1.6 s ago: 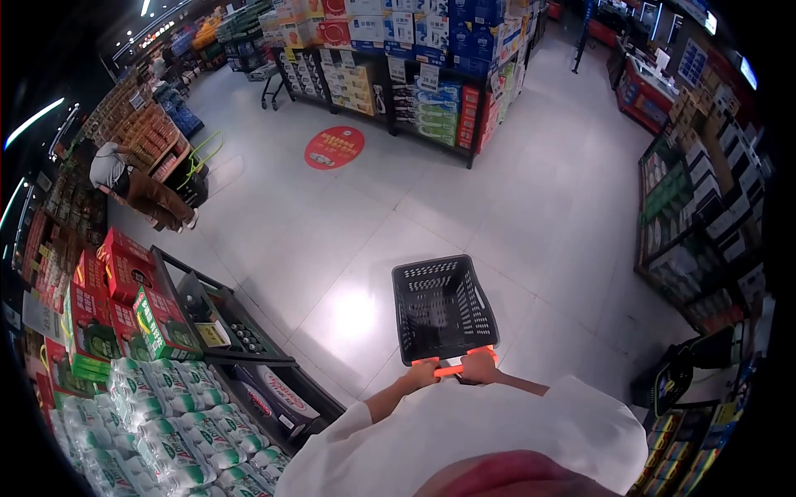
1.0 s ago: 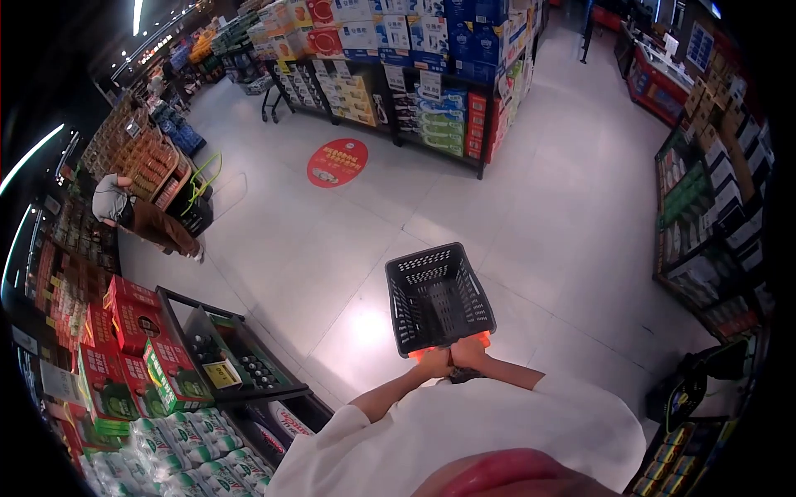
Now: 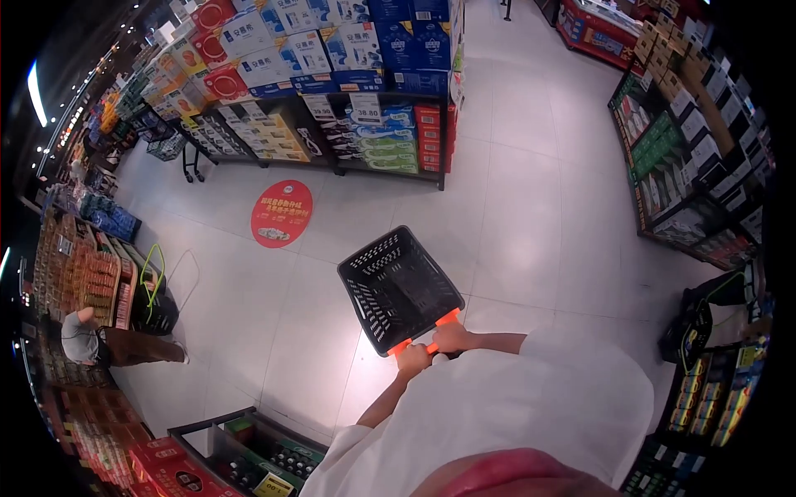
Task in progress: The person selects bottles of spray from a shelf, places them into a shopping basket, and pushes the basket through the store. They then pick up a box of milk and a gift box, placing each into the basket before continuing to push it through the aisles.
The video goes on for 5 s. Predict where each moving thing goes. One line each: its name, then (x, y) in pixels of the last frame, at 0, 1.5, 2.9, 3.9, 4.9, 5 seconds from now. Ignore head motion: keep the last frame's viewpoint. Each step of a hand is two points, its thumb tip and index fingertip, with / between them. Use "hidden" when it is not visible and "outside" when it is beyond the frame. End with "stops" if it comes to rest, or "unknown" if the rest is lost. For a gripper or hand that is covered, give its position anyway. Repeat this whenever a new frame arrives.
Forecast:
black shopping basket with orange handle: (399, 290) (333, 191) (266, 171) (241, 167) stops
left hand: (434, 353)/(424, 353) (343, 213)/(340, 218) (274, 165)/(272, 171) (242, 160)/(241, 165) (248, 155)/(247, 163) (245, 154)/(243, 160)
right hand: (440, 348)/(444, 343) (349, 206)/(354, 204) (277, 152)/(279, 152) (246, 151)/(248, 150) (249, 149)/(251, 150) (247, 143)/(248, 144)

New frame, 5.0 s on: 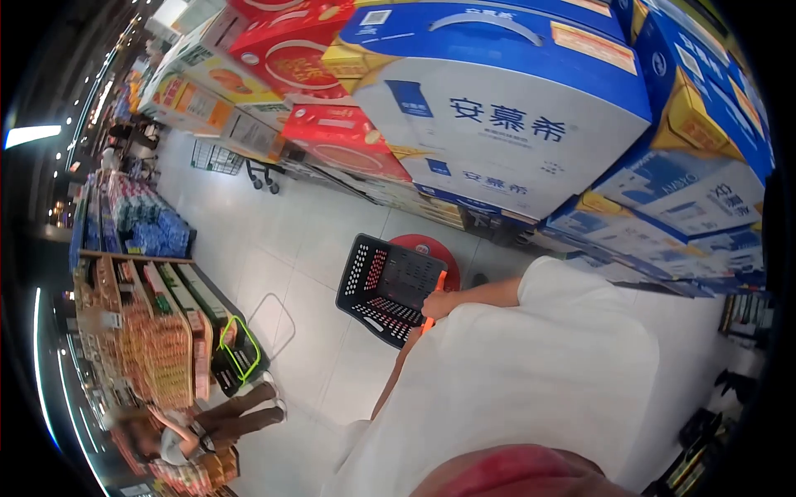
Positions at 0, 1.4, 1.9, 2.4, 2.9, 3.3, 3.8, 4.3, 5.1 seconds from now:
black shopping basket with orange handle: (391, 288) (383, 304) stops
blue and white milk box: (491, 106) (438, 246) (370, 336) (358, 323) (377, 311) (388, 305) (405, 299) stops
left hand: (433, 333)/(425, 334) (410, 220)/(449, 196) (373, 330)/(384, 305) (354, 325)/(359, 308) (383, 324)/(383, 307) (394, 317)/(395, 303) (410, 307)/(412, 302) (407, 305)/(410, 300) (408, 294)/(418, 296)
right hand: (438, 320)/(435, 315) (364, 314)/(399, 307) (343, 370)/(351, 362) (349, 337)/(356, 329) (368, 315)/(378, 307) (379, 316)/(387, 309) (405, 307)/(411, 301) stops

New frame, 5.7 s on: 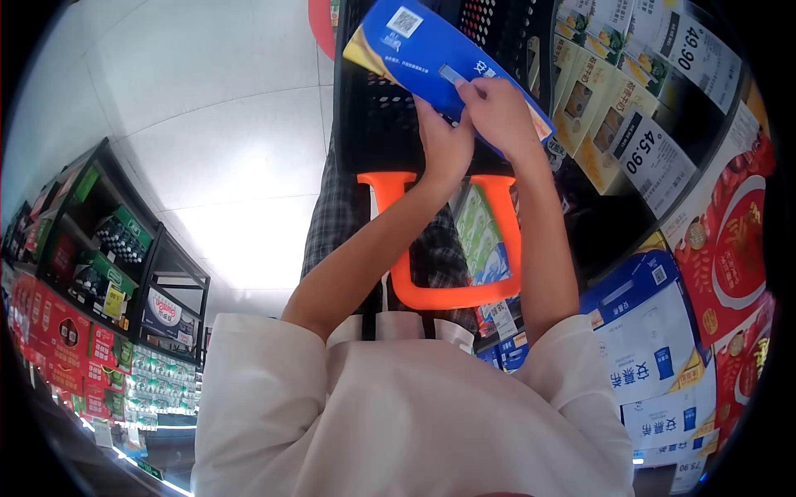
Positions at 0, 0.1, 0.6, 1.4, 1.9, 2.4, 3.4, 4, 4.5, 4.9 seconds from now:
black shopping basket with orange handle: (435, 87) (435, 87) (435, 87) (435, 87) (435, 87) (435, 87) (435, 87) (539, 305) (532, 313) (539, 258)
blue and white milk box: (448, 72) (456, 67) (486, 49) (481, 54) (470, 47) (465, 46) (469, 47) (483, 77) stops
left hand: (470, 100)/(433, 77) (466, 96)/(429, 66) (483, 74)/(450, 30) (469, 84)/(444, 47) (433, 114)/(436, 86) (434, 106)/(429, 83) (450, 101)/(443, 93) (533, 336)/(538, 320) (491, 335)/(494, 323) (452, 303)/(448, 289)
right hand: (461, 83)/(468, 106) (470, 72)/(471, 98) (506, 36)/(504, 56) (497, 48)/(495, 65) (484, 42)/(478, 54) (479, 43)/(469, 54) (457, 97)/(453, 99) (544, 318)/(536, 305) (521, 328)/(519, 322) (504, 294)/(492, 298)

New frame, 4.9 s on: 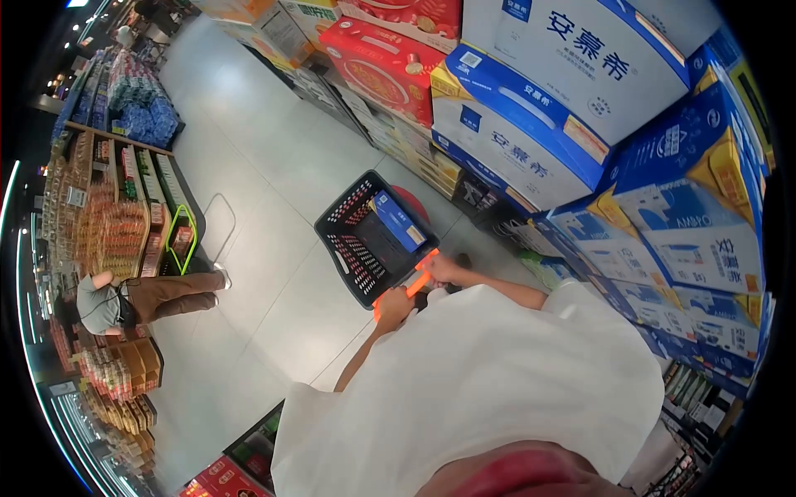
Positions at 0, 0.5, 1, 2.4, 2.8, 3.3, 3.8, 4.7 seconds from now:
black shopping basket with orange handle: (376, 239) (364, 227) (342, 214) (375, 225) stops
red gift box: (379, 70) (379, 70) (379, 70) (387, 65) (372, 93) (311, 129) (298, 197) (321, 199)
left hand: (413, 298)/(406, 294) (395, 282)/(391, 281) (369, 248)/(364, 246) (370, 90)/(382, 95) (351, 96)/(379, 101) (262, 169)/(278, 155) (260, 217)/(269, 202) (305, 210)/(313, 212)
right hand: (422, 266)/(428, 276) (408, 255)/(409, 256) (374, 224)/(381, 220) (366, 41)/(382, 43) (332, 68)/(349, 70) (263, 75)/(267, 76) (246, 195)/(248, 195) (304, 201)/(304, 200)

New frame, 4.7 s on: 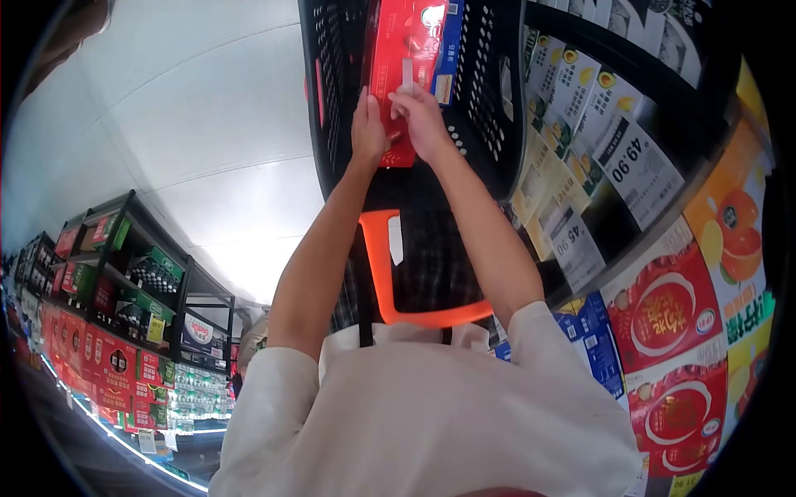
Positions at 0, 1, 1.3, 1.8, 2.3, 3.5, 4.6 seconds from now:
black shopping basket with orange handle: (417, 106) (417, 106) (417, 106) (408, 103) (424, 189) (467, 33) hidden
red gift box: (404, 75) (397, 61) (399, 55) (402, 24) stops
left hand: (368, 93)/(368, 85) (385, 64)/(377, 56) (396, 78)/(378, 73) (430, 286)/(421, 268) (429, 307)/(420, 299) (449, 295)/(433, 267) unknown
right hand: (392, 94)/(396, 97) (399, 54)/(390, 63) (405, 63)/(406, 67) (431, 262)/(436, 261) (440, 321)/(460, 302) (469, 298)/(483, 277) (672, 12)/outside

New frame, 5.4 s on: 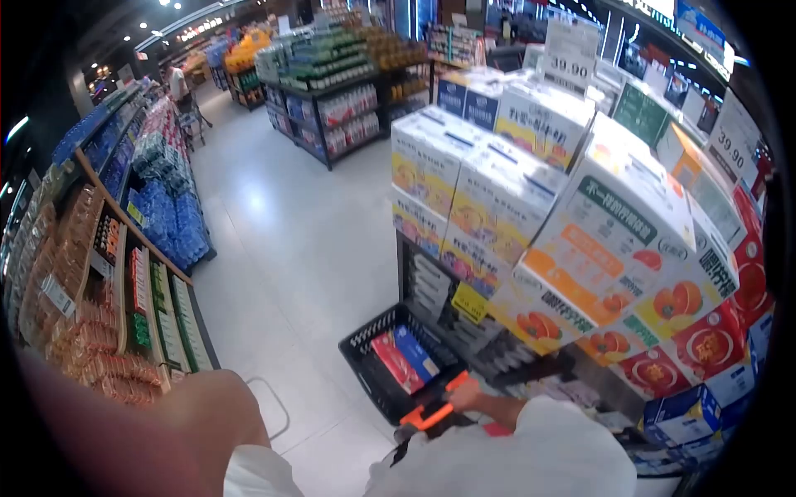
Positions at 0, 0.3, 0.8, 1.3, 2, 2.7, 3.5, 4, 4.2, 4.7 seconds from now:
black shopping basket with orange handle: (400, 362) (396, 343) (390, 311) (364, 294) (329, 249) (335, 198) (349, 158) (368, 149) (378, 147) (405, 140)
left hand: outside (423, 360)/(484, 307) (419, 193)/(415, 170) (389, 345)/(382, 345) (345, 294)/(339, 295) (316, 229)/(315, 229) (322, 178)/(322, 176) (336, 162)/(336, 162) (344, 154)/(344, 154) (372, 143)/(374, 144)
right hand: (462, 391)/(462, 389) (442, 390)/(442, 386) (418, 361)/(419, 357) (395, 338)/(396, 337) (352, 287)/(355, 287) (320, 227)/(323, 229) (325, 179)/(329, 183) (338, 161)/(340, 165) (346, 156)/(347, 159) (373, 146)/(375, 149)

